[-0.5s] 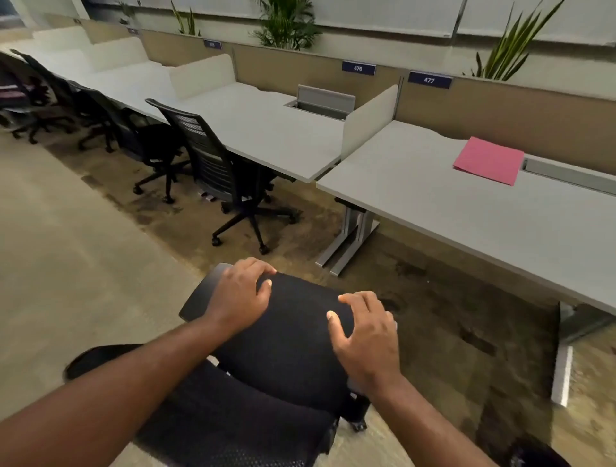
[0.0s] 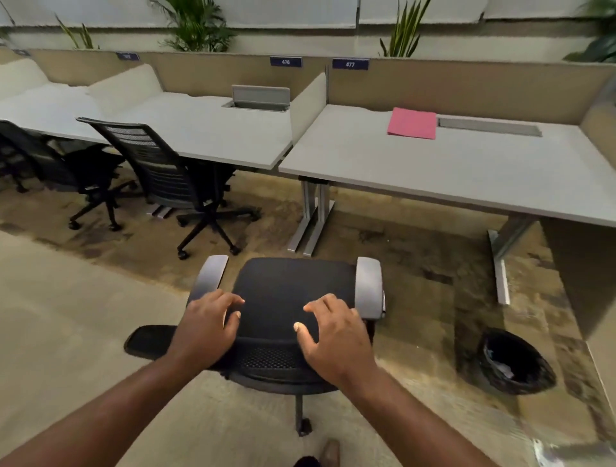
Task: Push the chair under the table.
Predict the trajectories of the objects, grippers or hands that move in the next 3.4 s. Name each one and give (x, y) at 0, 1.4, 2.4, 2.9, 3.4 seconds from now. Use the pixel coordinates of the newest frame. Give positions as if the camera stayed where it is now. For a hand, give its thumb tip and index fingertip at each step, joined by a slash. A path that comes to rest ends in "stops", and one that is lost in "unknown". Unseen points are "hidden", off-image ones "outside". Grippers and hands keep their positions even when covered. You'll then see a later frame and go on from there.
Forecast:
black mesh office chair with gray armrests: (284, 332) (301, 291) (360, 235) (374, 225) (385, 221)
left hand: (235, 314)/(242, 304) (255, 265)/(253, 271) (357, 181)/(350, 192) (379, 163)/(371, 174) (386, 154)/(378, 166)
right hand: (298, 325)/(306, 310) (306, 279)/(311, 292) (395, 193)/(399, 203) (417, 173)/(421, 180) (424, 161)/(427, 170)

